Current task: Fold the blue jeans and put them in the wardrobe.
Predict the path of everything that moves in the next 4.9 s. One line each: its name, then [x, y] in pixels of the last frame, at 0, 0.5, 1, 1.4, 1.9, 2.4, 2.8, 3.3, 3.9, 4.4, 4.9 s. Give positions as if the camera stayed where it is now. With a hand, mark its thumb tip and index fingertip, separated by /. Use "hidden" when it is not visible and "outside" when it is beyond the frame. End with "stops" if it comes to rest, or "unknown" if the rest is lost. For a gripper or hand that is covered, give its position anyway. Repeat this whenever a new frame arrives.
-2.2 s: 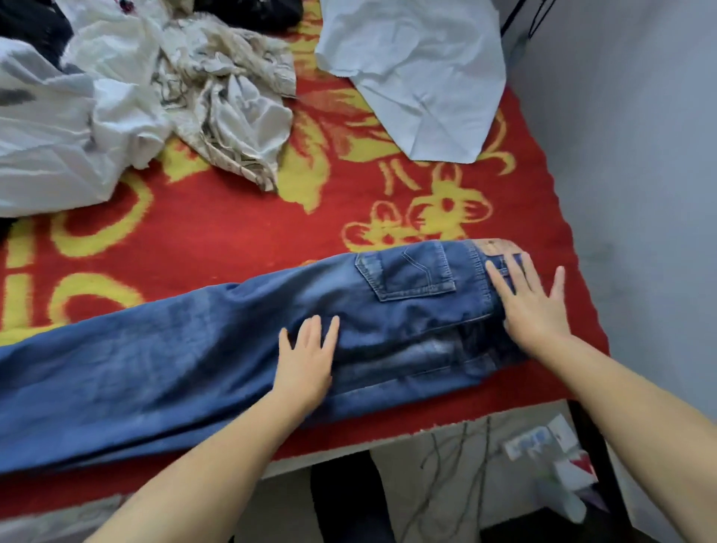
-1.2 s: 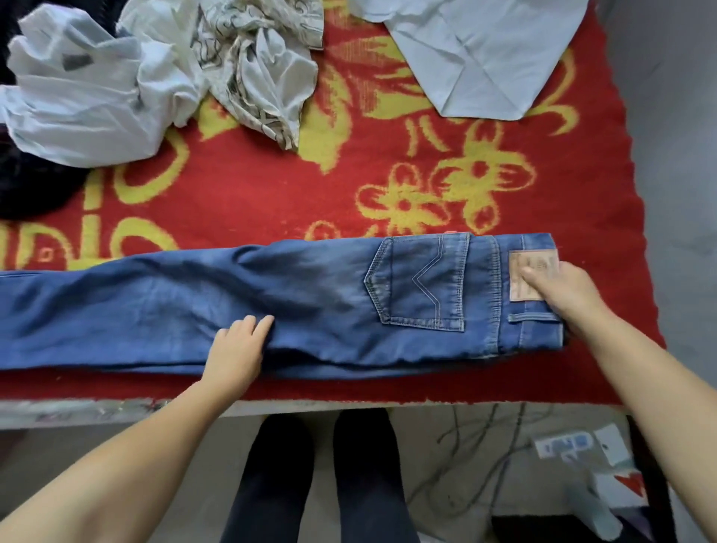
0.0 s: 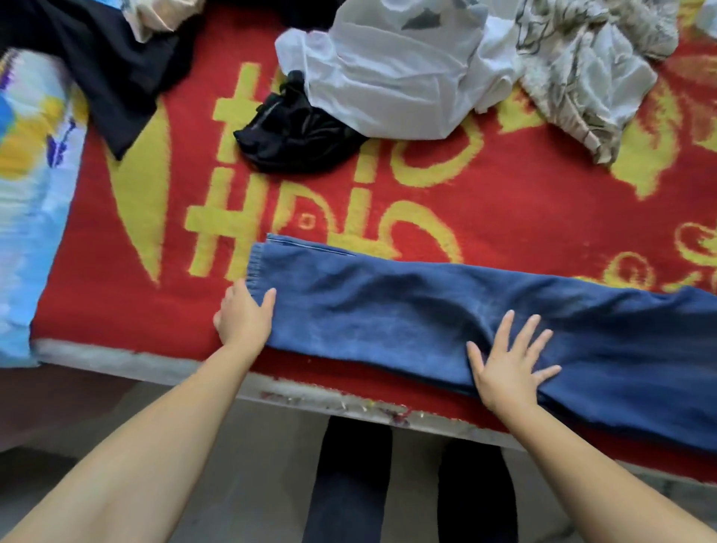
blue jeans: [527, 341] [516, 324] [489, 320] [517, 319] [622, 349] [610, 350] [681, 367] outside outside outside outside
left hand: [267, 290]/[242, 287] [267, 259]/[256, 271] [235, 257]/[227, 266] [302, 257]/[299, 203] [442, 316]/[438, 273] [406, 305]/[389, 262] [468, 302]/[471, 290] [638, 356]/[640, 305] [610, 346]/[603, 292] outside outside
right hand: [466, 344]/[507, 316] [439, 312]/[462, 276] [384, 305]/[397, 269] [342, 247]/[342, 247] [521, 317]/[566, 290] [481, 328]/[499, 289] [505, 313]/[503, 297] outside [652, 357]/[682, 322] outside outside

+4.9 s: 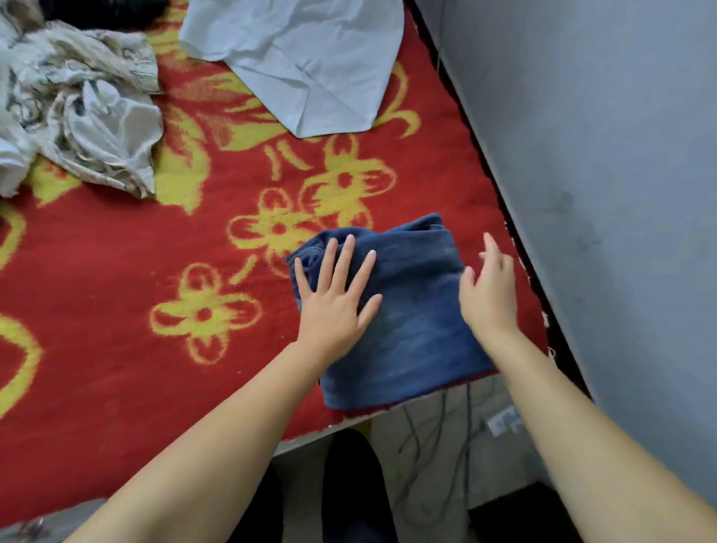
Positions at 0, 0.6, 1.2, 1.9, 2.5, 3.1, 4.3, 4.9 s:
blue jeans: [398, 316] [385, 311] [330, 309] [353, 310] [351, 315] [357, 298] outside outside
left hand: [374, 296]/[366, 259] [354, 272]/[327, 227] [310, 365]/[295, 357] [273, 302]/[261, 315] [345, 281]/[350, 246] [275, 350]/[311, 334] outside unknown
right hand: [466, 270]/[482, 236] [407, 286]/[427, 248] [320, 235]/[328, 212] [361, 329]/[372, 294] [379, 289]/[392, 261] [320, 420]/[339, 348] outside unknown

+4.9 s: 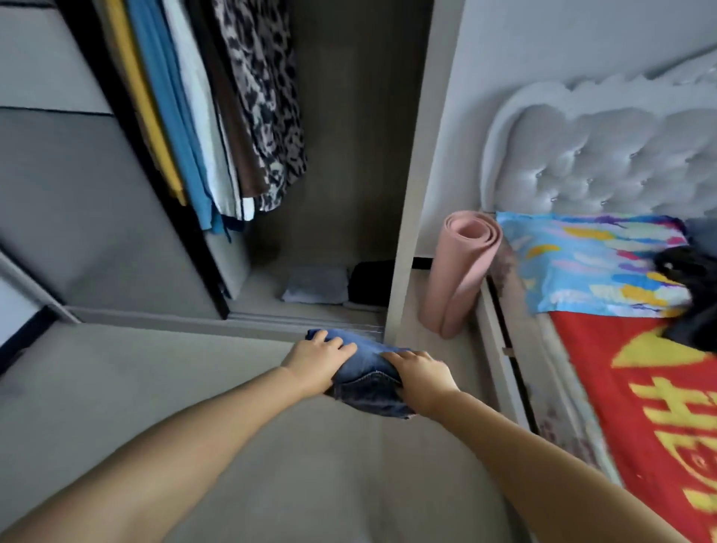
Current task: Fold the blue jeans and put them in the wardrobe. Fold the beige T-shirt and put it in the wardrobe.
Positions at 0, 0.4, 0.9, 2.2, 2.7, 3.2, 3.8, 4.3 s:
blue jeans: [365, 373] [313, 322] [331, 276] [376, 282] [375, 288] [375, 288] [375, 288] hidden
left hand: [328, 374]/[348, 343] [275, 315]/[289, 288] [303, 260]/[312, 245] [357, 302]/[366, 285] [360, 236]/[365, 227] [357, 172]/[359, 163] [372, 200]/[378, 194] [516, 292]/[526, 281]
right hand: [393, 385]/[381, 351] [329, 309]/[316, 294] [336, 256]/[329, 245] [374, 296]/[378, 292] [376, 240]/[377, 236] [366, 180]/[373, 172] [394, 207]/[402, 204] [575, 336]/[581, 334]

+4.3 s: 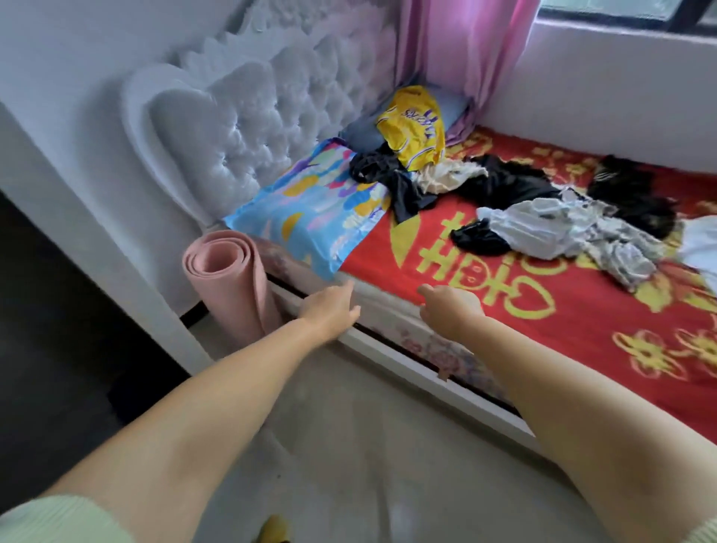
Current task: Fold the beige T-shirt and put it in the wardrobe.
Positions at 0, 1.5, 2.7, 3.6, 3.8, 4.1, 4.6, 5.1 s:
beige printed T-shirt: [538, 227] [538, 227] [575, 195] [618, 139] [645, 160] [637, 147] [657, 128] [632, 128]
left hand: [357, 303]/[350, 284] [560, 236]/[553, 230] [568, 180]/[564, 176] [595, 110]/[597, 105] [656, 116]/[630, 133] [631, 118]/[626, 129] [625, 44]/[642, 42] outside
right hand: [426, 299]/[422, 290] [609, 261]/[605, 259] [601, 193]/[610, 188] [672, 101]/[696, 109] [685, 78]/[685, 100] outside/[708, 89] outside [687, 46]/outside

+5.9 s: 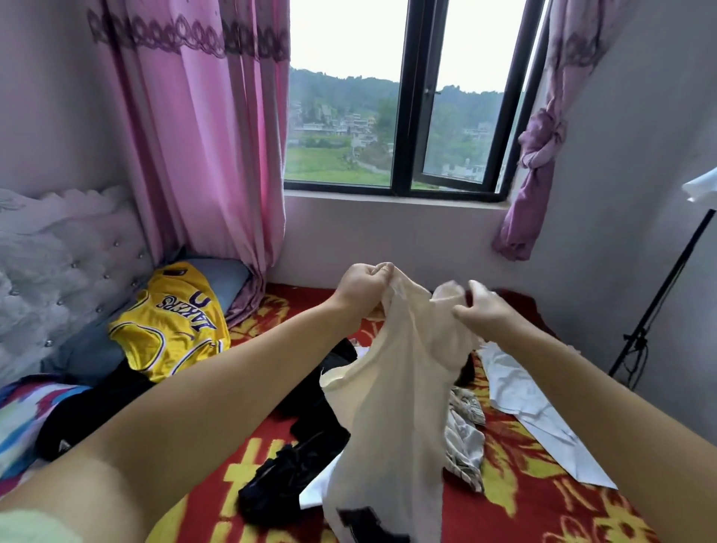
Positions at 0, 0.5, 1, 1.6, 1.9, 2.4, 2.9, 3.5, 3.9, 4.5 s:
beige printed T-shirt: [394, 403] [373, 395] [425, 397] [394, 381] [410, 384] [390, 379] [388, 378] [373, 363] [375, 352] [404, 345]
left hand: [390, 266]/[393, 288] [393, 244]/[407, 253] [405, 269]/[388, 278] [319, 242]/[326, 256] [339, 234]/[327, 260] [338, 243]/[339, 258] [394, 240]/[401, 234] [412, 217]/[411, 215] [364, 220]/[369, 219] [363, 237]/[364, 241]
right hand: [454, 308]/[456, 292] [419, 285]/[410, 296] [424, 265]/[419, 279] [492, 295]/[489, 297] [491, 286]/[464, 289] [480, 243]/[475, 265] [409, 270]/[386, 245] [420, 355]/[411, 359] [470, 331]/[468, 341] [503, 322]/[510, 331]

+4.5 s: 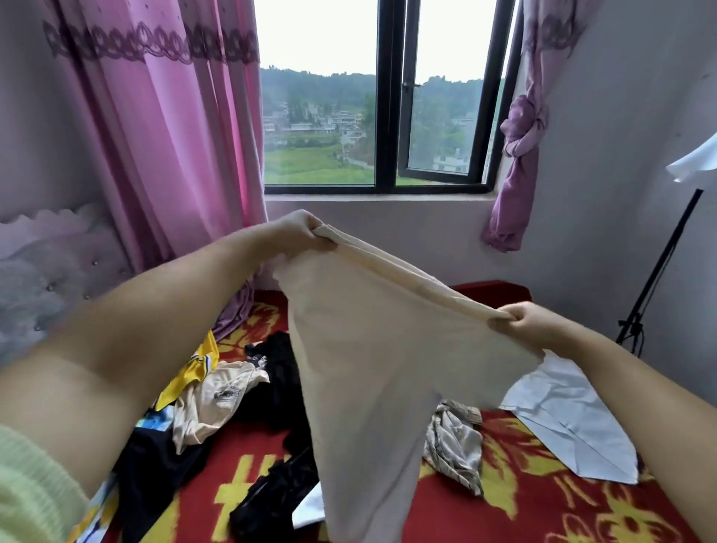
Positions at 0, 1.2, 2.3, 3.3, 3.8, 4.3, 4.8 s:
beige printed T-shirt: [381, 358] outside outside [421, 535] outside outside outside
left hand: [330, 247]/[331, 251] outside outside outside outside outside outside
right hand: [485, 326]/[493, 336] outside outside outside outside outside outside

